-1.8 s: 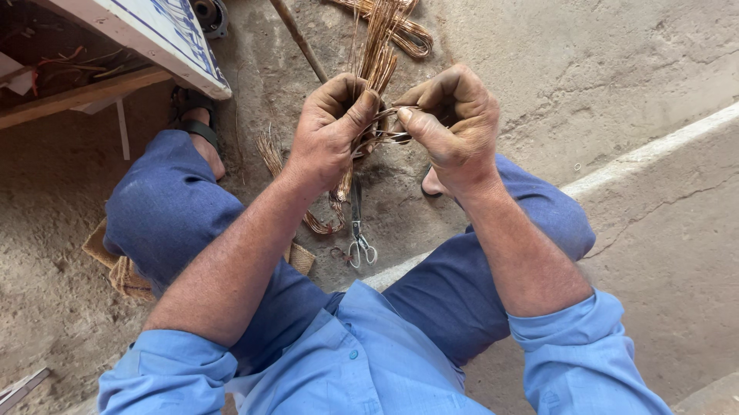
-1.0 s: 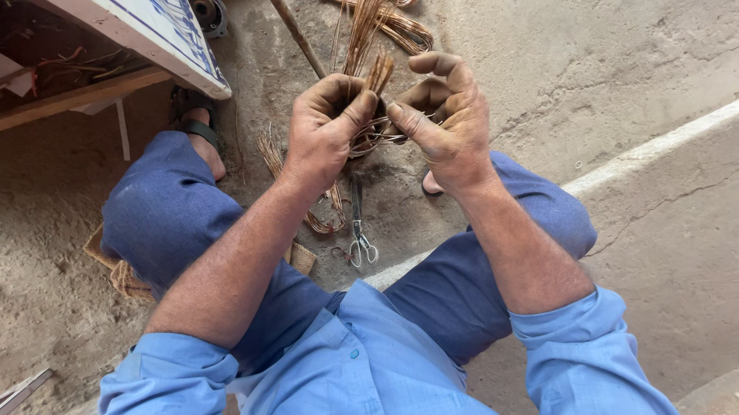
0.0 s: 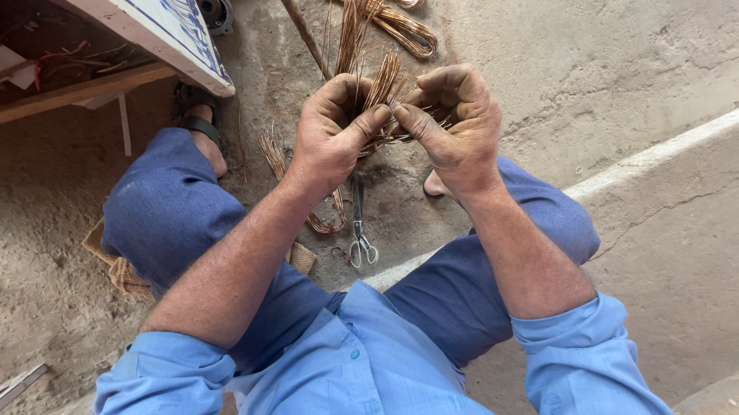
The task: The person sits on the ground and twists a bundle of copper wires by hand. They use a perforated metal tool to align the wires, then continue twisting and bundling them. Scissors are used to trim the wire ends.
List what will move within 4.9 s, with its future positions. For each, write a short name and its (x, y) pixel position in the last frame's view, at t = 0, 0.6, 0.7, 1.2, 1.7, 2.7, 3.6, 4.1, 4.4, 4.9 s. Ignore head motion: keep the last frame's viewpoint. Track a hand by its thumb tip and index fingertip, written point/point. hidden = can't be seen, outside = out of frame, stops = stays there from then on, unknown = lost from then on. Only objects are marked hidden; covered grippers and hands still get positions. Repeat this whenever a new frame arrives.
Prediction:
copper wire bundle: (376, 107) (379, 112) (379, 112) (379, 112) (378, 112) (379, 115) (377, 112) (376, 115) (389, 117) (385, 119)
left hand: (384, 109)/(380, 95) (389, 124)/(381, 102) (389, 124)/(381, 103) (389, 124)/(381, 102) (378, 104)/(380, 99) (374, 105)/(377, 99) (390, 117)/(382, 104) (394, 120)/(383, 105) (390, 113)/(391, 104) (384, 108)/(384, 103)
right hand: (400, 113)/(423, 90) (399, 119)/(417, 74) (399, 119)/(415, 82) (403, 120)/(416, 88) (410, 111)/(428, 103) (403, 115)/(418, 94) (408, 118)/(428, 104) (411, 120)/(426, 111) (427, 114)/(437, 81) (417, 115)/(416, 77)

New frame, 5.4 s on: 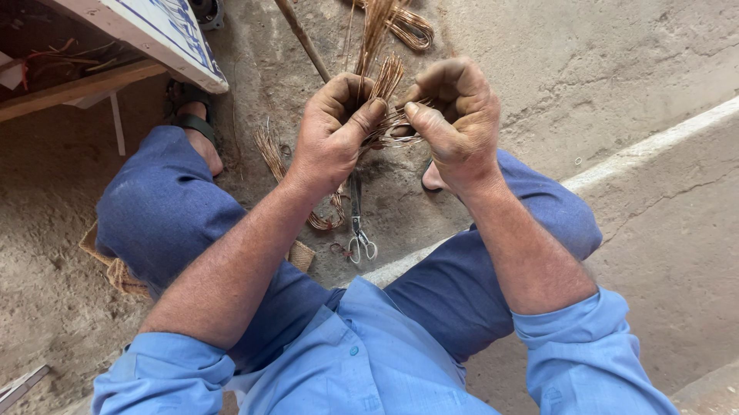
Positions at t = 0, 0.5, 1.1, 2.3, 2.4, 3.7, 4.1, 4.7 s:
right hand: (412, 106)/(422, 85) (414, 112)/(428, 102) (403, 109)/(408, 72) (406, 108)/(413, 78) (406, 107)/(416, 81) (408, 112)/(424, 98) (403, 107)/(417, 75) (400, 106)/(423, 87)

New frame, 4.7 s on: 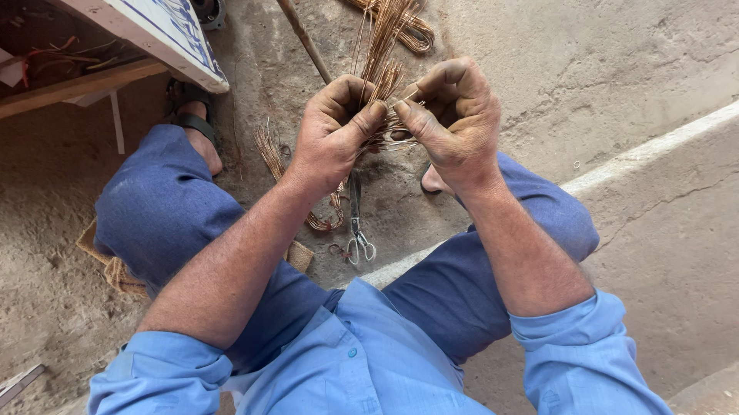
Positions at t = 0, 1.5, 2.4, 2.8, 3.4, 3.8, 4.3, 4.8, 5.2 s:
left hand: (382, 106)/(379, 101) (381, 106)/(384, 105) (378, 103)/(379, 98) (382, 106)/(383, 101) (385, 110)/(387, 102) (392, 117)/(388, 107) (388, 113)/(387, 106) (387, 113)/(386, 107) (382, 109)/(383, 107)
right hand: (401, 107)/(424, 89) (407, 110)/(423, 76) (406, 108)/(425, 94) (407, 106)/(427, 99) (413, 103)/(426, 96) (411, 105)/(413, 77) (412, 110)/(425, 94) (408, 111)/(416, 82) (404, 109)/(425, 106)

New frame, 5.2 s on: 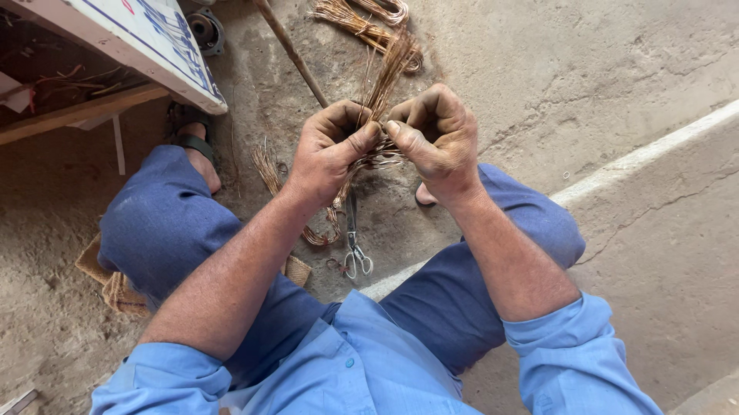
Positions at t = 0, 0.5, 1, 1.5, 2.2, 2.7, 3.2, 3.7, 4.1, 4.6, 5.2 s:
right hand: (394, 126)/(414, 124) (394, 125)/(398, 101) (402, 127)/(413, 120) (410, 126)/(407, 96) (403, 127)/(406, 102) (402, 127)/(410, 114) (405, 129)/(405, 105) (401, 130)/(406, 112) (396, 133)/(411, 127) (392, 130)/(397, 96) (402, 131)/(413, 121)

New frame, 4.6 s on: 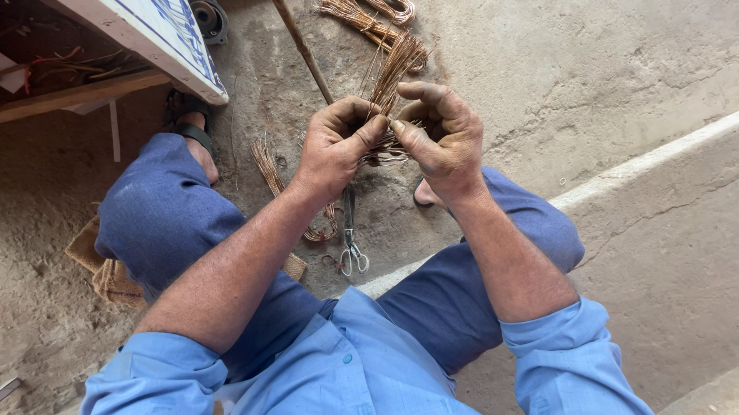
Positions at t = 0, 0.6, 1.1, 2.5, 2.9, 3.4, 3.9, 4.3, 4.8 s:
right hand: (397, 127)/(403, 92) (407, 128)/(419, 118) (406, 128)/(406, 102) (403, 126)/(414, 109) (404, 128)/(410, 116) (405, 128)/(404, 100) (406, 125)/(406, 103) (407, 129)/(415, 114) (398, 127)/(408, 95)

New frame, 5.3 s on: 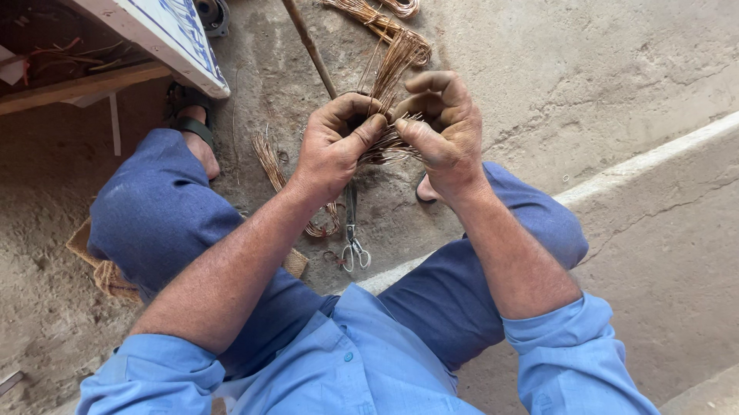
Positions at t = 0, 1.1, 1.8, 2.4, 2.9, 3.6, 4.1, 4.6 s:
right hand: (404, 127)/(412, 99) (396, 126)/(403, 107) (396, 126)/(411, 118) (398, 128)/(400, 94) (399, 125)/(411, 108) (399, 123)/(398, 98) (396, 123)/(402, 90) (394, 126)/(396, 104)

